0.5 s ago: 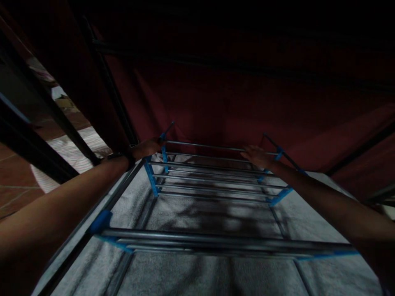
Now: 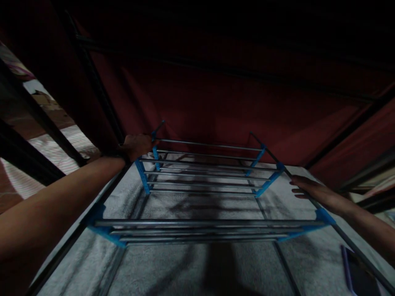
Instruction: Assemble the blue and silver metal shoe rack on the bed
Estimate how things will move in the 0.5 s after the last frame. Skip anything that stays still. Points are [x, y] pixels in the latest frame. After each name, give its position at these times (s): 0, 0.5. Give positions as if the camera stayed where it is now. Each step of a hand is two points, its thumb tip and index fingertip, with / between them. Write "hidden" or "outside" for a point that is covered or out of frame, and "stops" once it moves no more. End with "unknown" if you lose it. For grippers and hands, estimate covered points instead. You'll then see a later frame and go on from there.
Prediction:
blue and silver shoe rack: [204, 197] [207, 207]
left hand: [161, 143]/[151, 143] [158, 159]/[158, 157]
right hand: [293, 179]/[288, 174] [291, 191]/[289, 186]

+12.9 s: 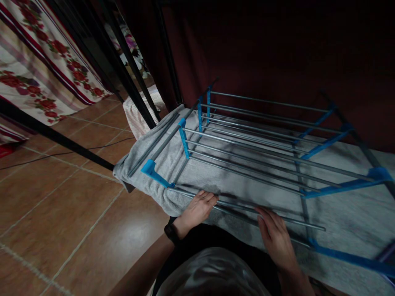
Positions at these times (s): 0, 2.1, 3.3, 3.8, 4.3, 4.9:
silver metal rod: [238, 206] [241, 198] [230, 201] [229, 201] [229, 202] [231, 208]
right hand: [259, 222]/[255, 211] [269, 212]/[263, 202] [251, 217]/[248, 208] [254, 218]/[249, 209] [256, 220]/[250, 210] [244, 218]/[235, 206]

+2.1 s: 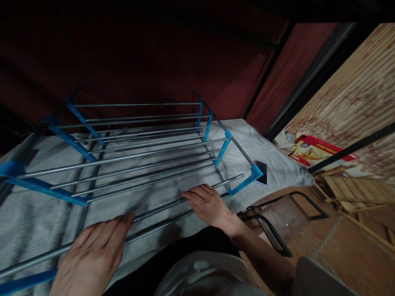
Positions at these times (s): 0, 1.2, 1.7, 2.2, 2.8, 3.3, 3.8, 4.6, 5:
silver metal rod: [160, 209] [159, 217] [158, 219] [159, 219] [162, 223] [168, 221] [165, 223] [166, 224] [168, 225]
right hand: [188, 202]/[181, 197] [185, 214]/[180, 208] [187, 214]/[181, 209] [189, 214]/[183, 209] [178, 221]/[167, 218] [176, 223]/[170, 218] [162, 230]/[154, 223] [99, 258]/[95, 259] [106, 258]/[99, 260]

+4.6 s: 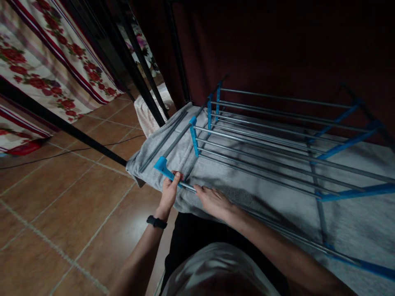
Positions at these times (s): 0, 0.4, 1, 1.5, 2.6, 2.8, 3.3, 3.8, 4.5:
left hand: [179, 173]/[181, 179] [180, 173]/[181, 180] [179, 173]/[183, 173] [179, 173]/[184, 173] [180, 173]/[185, 174] [180, 173]/[185, 174] [179, 173]/[185, 173] [183, 176]/[185, 173] [182, 186]/[182, 181]

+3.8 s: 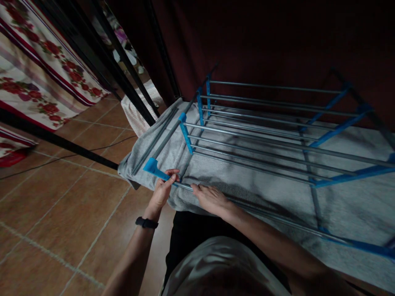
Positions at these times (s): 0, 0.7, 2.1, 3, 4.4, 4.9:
left hand: [176, 175]/[178, 172] [177, 186]/[177, 180] [177, 188]/[175, 184] [177, 184]/[176, 181] stops

